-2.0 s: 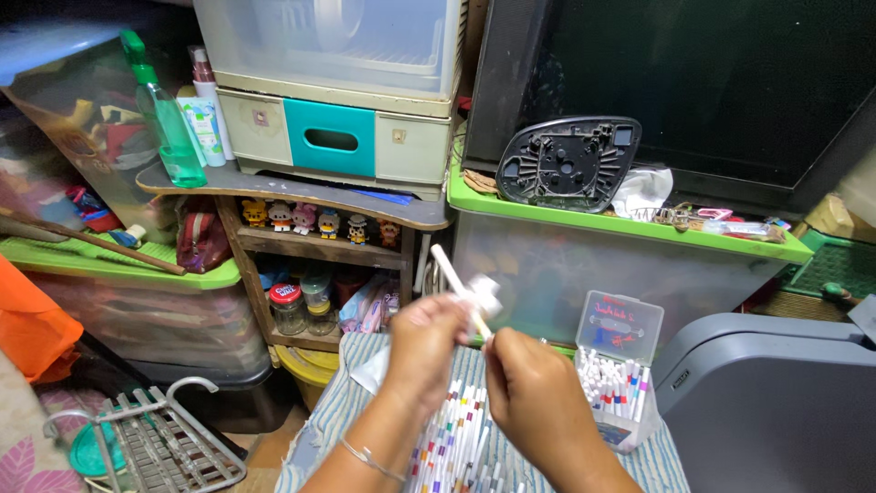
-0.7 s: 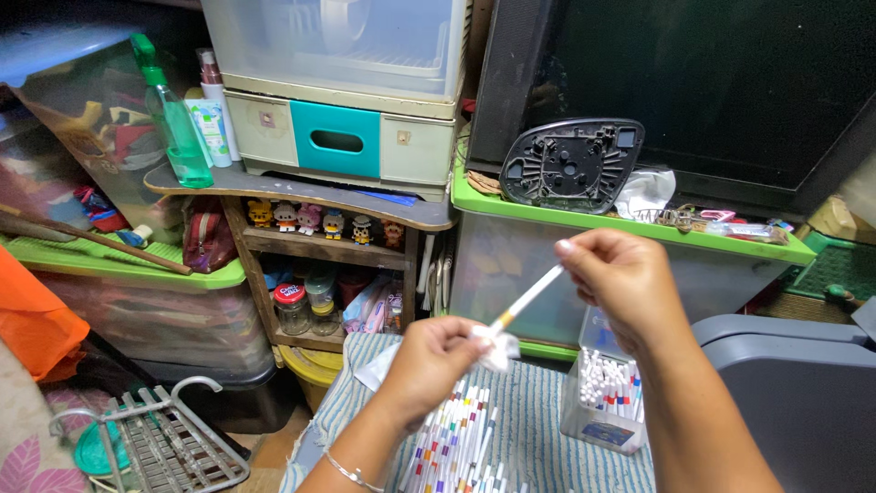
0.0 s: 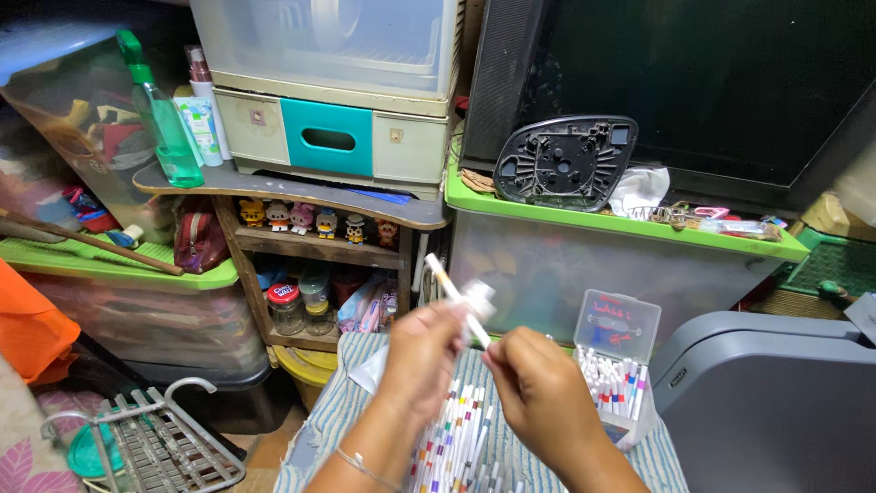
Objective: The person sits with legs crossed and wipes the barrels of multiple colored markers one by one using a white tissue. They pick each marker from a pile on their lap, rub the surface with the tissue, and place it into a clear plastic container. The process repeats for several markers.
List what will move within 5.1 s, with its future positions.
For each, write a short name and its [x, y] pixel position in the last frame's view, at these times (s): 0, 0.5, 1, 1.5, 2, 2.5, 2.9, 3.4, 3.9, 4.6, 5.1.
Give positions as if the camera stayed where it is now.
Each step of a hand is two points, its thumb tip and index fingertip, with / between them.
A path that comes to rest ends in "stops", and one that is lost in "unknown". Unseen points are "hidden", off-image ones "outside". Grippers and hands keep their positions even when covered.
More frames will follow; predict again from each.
crumpled white tissue: [475, 300] [460, 287] [466, 288] [464, 285] [480, 304] [420, 266] [488, 304] [476, 300] [439, 275] [468, 296] [451, 282]
white marker with yellow band: [458, 301] [451, 299] [459, 307] [462, 310] [460, 299] [455, 325] [457, 282] [454, 292] [456, 318] [455, 303] [456, 311]
left hand: [461, 306]/[467, 304] [443, 294]/[448, 291] [450, 294]/[455, 290] [452, 298]/[457, 291] [466, 316]/[469, 311] [404, 278]/[414, 276] [474, 310]/[477, 304] [467, 312]/[468, 304] [430, 291]/[433, 287] [456, 311]/[458, 304] [443, 294]/[443, 288]

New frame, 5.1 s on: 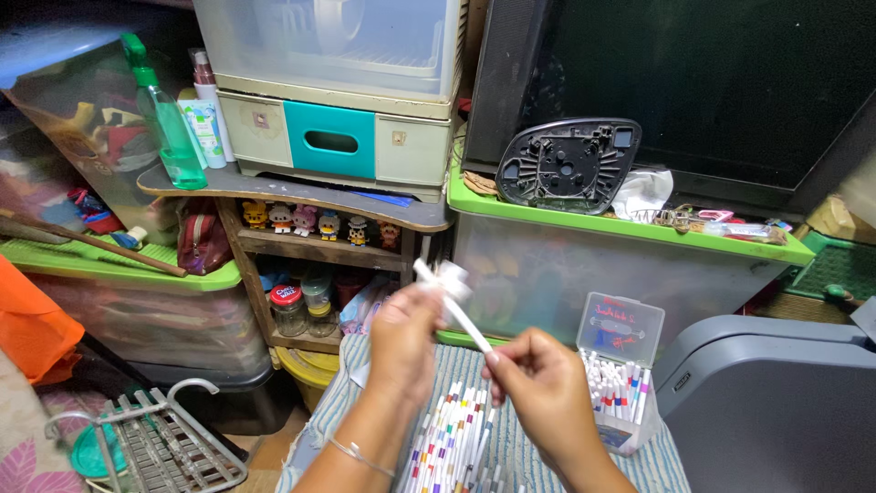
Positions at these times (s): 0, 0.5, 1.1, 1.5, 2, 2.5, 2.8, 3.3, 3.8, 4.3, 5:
crumpled white tissue: [450, 282] [485, 300] [440, 271] [437, 277] [419, 257] [434, 270] [479, 309] [502, 347] [495, 354] [349, 312] [363, 317]
white marker with yellow band: [456, 311] [459, 286] [460, 318] [459, 326] [455, 322] [465, 311] [457, 296] [502, 315] [579, 302] [625, 378] hidden
left hand: [442, 295]/[443, 289] [469, 314]/[471, 307] [435, 286]/[439, 280] [432, 285]/[438, 279] [400, 269]/[410, 265] [406, 275]/[423, 273] [468, 309]/[477, 308] [505, 346]/[507, 340] [491, 352]/[496, 346] [342, 314]/[348, 311] [353, 319]/[362, 317]
right hand: [490, 354]/[493, 360] [487, 348]/[498, 354] [488, 360]/[490, 362] [487, 372]/[498, 375] [502, 368]/[503, 382] [512, 351]/[517, 366] [486, 350]/[488, 360] [512, 297]/[510, 300] [603, 273]/[604, 274] [629, 363]/[635, 365] [598, 397]/[608, 399]

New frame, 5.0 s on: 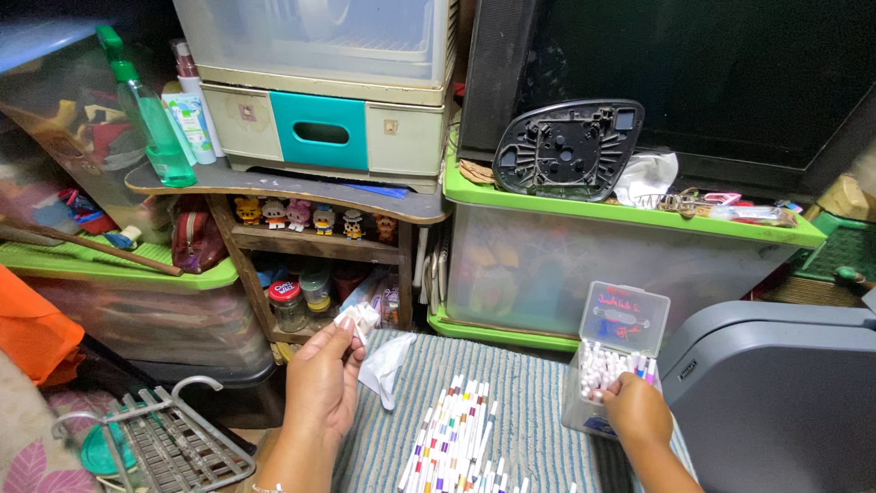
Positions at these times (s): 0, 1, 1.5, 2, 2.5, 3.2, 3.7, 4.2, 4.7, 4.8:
crumpled white tissue: [359, 320] [357, 326] [388, 329] [453, 309] [454, 294] [473, 297] [419, 267] [443, 281] [413, 260] [412, 264]
white marker with blue-gray band: [486, 433] [479, 434] [492, 416] [436, 314] [432, 305] [432, 287] [441, 329] [437, 311] [443, 337] [441, 337]
left hand: [348, 323]/[357, 320] [339, 334]/[351, 324] [366, 333]/[381, 330] [441, 319]/[450, 315] [442, 299]/[446, 289] [465, 306]/[468, 297] [412, 283]/[421, 282] [440, 293]/[447, 280] [399, 273]/[408, 270] [401, 275]/[408, 272]
right hand: [604, 395]/[615, 397] [499, 447]/[481, 434] [505, 413]/[504, 411] [460, 348]/[473, 337] [473, 352]/[485, 354] [476, 340]/[493, 353] [490, 352]/[489, 355] [478, 357]/[490, 363] [496, 359]/[486, 360] [493, 364]/[487, 360]

